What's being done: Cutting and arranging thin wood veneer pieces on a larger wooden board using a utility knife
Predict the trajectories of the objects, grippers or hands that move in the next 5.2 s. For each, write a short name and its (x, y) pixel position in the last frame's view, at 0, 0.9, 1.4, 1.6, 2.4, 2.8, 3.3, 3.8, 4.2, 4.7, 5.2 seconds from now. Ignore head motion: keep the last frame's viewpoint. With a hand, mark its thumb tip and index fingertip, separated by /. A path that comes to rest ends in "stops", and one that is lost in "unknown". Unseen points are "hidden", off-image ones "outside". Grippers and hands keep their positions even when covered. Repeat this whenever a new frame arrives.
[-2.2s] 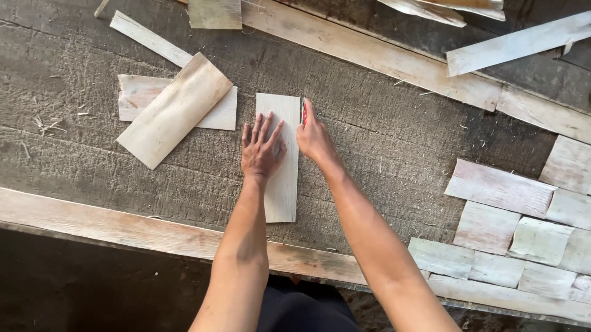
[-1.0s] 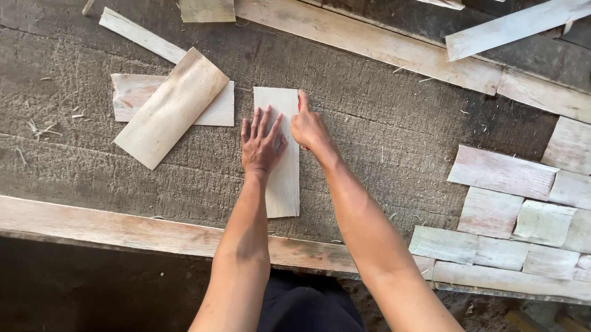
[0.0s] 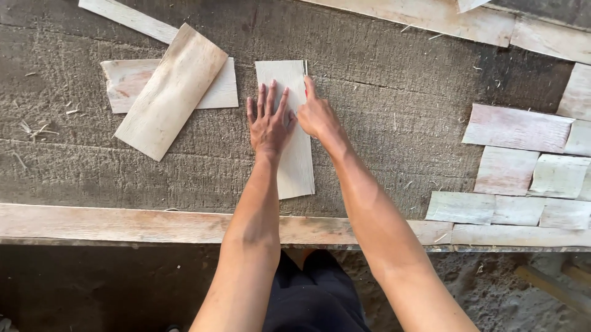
red utility knife: (307, 92) (310, 102) (309, 101) (309, 104) (311, 129) (310, 127) (311, 129) (311, 138) (312, 147) (313, 154) (314, 166)
left hand: (292, 112)/(289, 88) (291, 112)/(288, 87) (291, 112)/(288, 87) (291, 111)/(287, 86) (292, 111)/(286, 86) (285, 121)/(300, 99) (295, 130)/(300, 109) (295, 130)/(299, 110) (296, 131)/(299, 111) (291, 134)/(301, 114) (299, 137)/(303, 117)
right hand: (302, 112)/(304, 84) (307, 116)/(312, 110) (306, 120)/(311, 119) (309, 116)/(316, 110) (313, 141)/(312, 146) (311, 141)/(309, 150) (311, 141)/(312, 144) (312, 154)/(314, 151) (313, 161)/(314, 160) (314, 167)/(315, 167) (317, 180)/(316, 178)

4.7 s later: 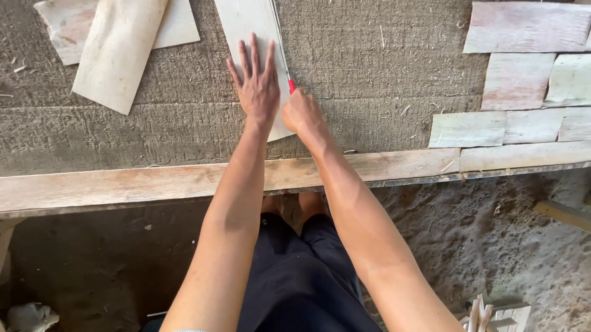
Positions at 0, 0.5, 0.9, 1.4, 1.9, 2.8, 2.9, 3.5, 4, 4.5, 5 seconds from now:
red utility knife: (292, 87) (296, 101) (300, 117) (305, 137) (312, 154) (307, 141) (308, 149) (320, 105) (313, 98) (286, 57) (287, 20)
long thin veneer strip: hidden (300, 73) (300, 73) (300, 73) (300, 73) (300, 73) (300, 73) (300, 73) (296, 37) outside outside
left hand: (265, 68)/(271, 40) (274, 70)/(274, 44) (273, 70)/(275, 43) (271, 71)/(275, 43) (273, 70)/(276, 43) (284, 68)/(274, 43) (284, 68)/(275, 42) (277, 97)/(241, 66) (287, 138)/(250, 107) (283, 143)/(249, 108) (284, 146)/(250, 106)
right hand: (294, 100)/(297, 103) (301, 116)/(301, 116) (305, 131)/(306, 129) (314, 154)/(313, 143) (310, 166)/(313, 168) (315, 156)/(311, 157) (316, 164)/(311, 166) (302, 117)/(317, 116) (301, 112)/(308, 118) (275, 70)/(280, 77) (285, 33)/(290, 38)

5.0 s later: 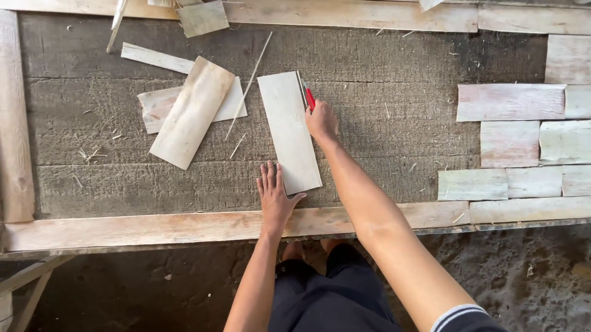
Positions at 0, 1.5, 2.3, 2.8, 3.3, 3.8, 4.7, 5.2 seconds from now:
pale rectangular veneer sheet: (290, 134) (318, 149) (379, 152) (396, 146) (391, 143) (399, 144) (377, 137) (368, 159)
red utility knife: (309, 100) (364, 185) (428, 154) (420, 119) (419, 101) (417, 93) (432, 104) (414, 130)
left hand: (306, 196)/(279, 163) (326, 165)/(310, 149) (387, 154)/(354, 107) (417, 144)/(372, 95) (407, 135)/(363, 94) (419, 140)/(369, 95) (386, 156)/(335, 96) (382, 127)/(343, 84)
right hand: (308, 109)/(312, 112) (347, 197)/(354, 197) (420, 148)/(416, 168) (416, 112)/(413, 132) (413, 92)/(408, 114) (410, 84)/(406, 105) (418, 88)/(397, 95) (430, 112)/(397, 144)

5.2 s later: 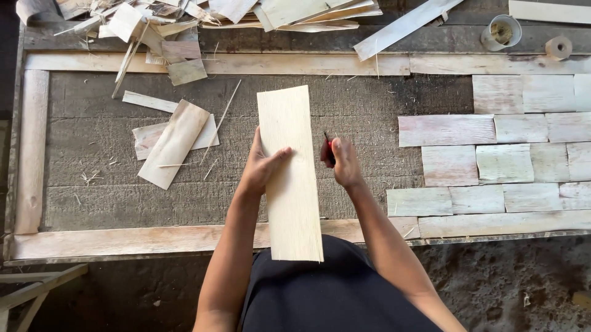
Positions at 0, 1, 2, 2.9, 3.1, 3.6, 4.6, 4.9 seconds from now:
pale rectangular veneer sheet: (290, 172) (300, 201) (298, 202) (267, 150) (277, 171) (312, 206) (329, 202) (335, 205)
red utility knife: (329, 150) (342, 125) (339, 114) (339, 181) (344, 202) (374, 221) (384, 207) (392, 207)
left hand: (293, 147)/(269, 118) (306, 168)/(280, 127) (308, 172)/(282, 130) (257, 142)/(243, 136) (260, 160)/(248, 153) (267, 207)/(260, 192) (283, 218)/(281, 209) (286, 219)/(283, 209)
right hand: (336, 137)/(320, 162) (340, 112)/(343, 140) (327, 102)/(337, 126) (320, 191)/(322, 182) (327, 198)/(332, 193) (361, 216)/(366, 210) (378, 211)/(378, 208) (386, 211)/(384, 208)

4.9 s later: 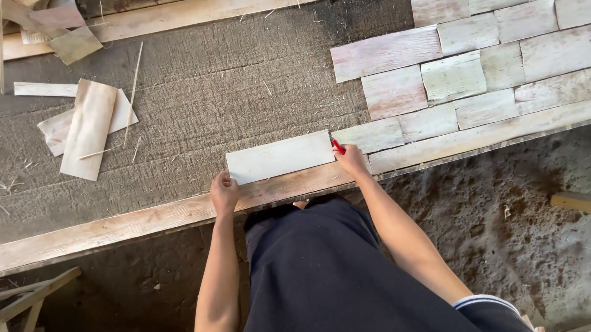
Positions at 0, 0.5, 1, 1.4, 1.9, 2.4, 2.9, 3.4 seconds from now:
pale rectangular veneer sheet: (280, 158) (280, 157) (279, 156) (279, 157) (279, 156) (255, 143) (219, 104) (194, 87)
red utility knife: (339, 148) (358, 140) (377, 143) (375, 142) (374, 143) (370, 134) (271, 133) (242, 138)
left hand: (233, 182)/(228, 173) (239, 184)/(227, 174) (242, 184)/(229, 174) (243, 184)/(230, 173) (240, 179)/(230, 176) (199, 173)/(193, 170) (209, 171)/(211, 182) (189, 158)/(196, 147)
right hand: (333, 153)/(332, 150) (349, 148)/(358, 139) (364, 147)/(394, 133) (363, 148)/(392, 132) (365, 150)/(390, 132) (355, 136)/(360, 135) (251, 133)/(257, 125) (219, 136)/(226, 130)

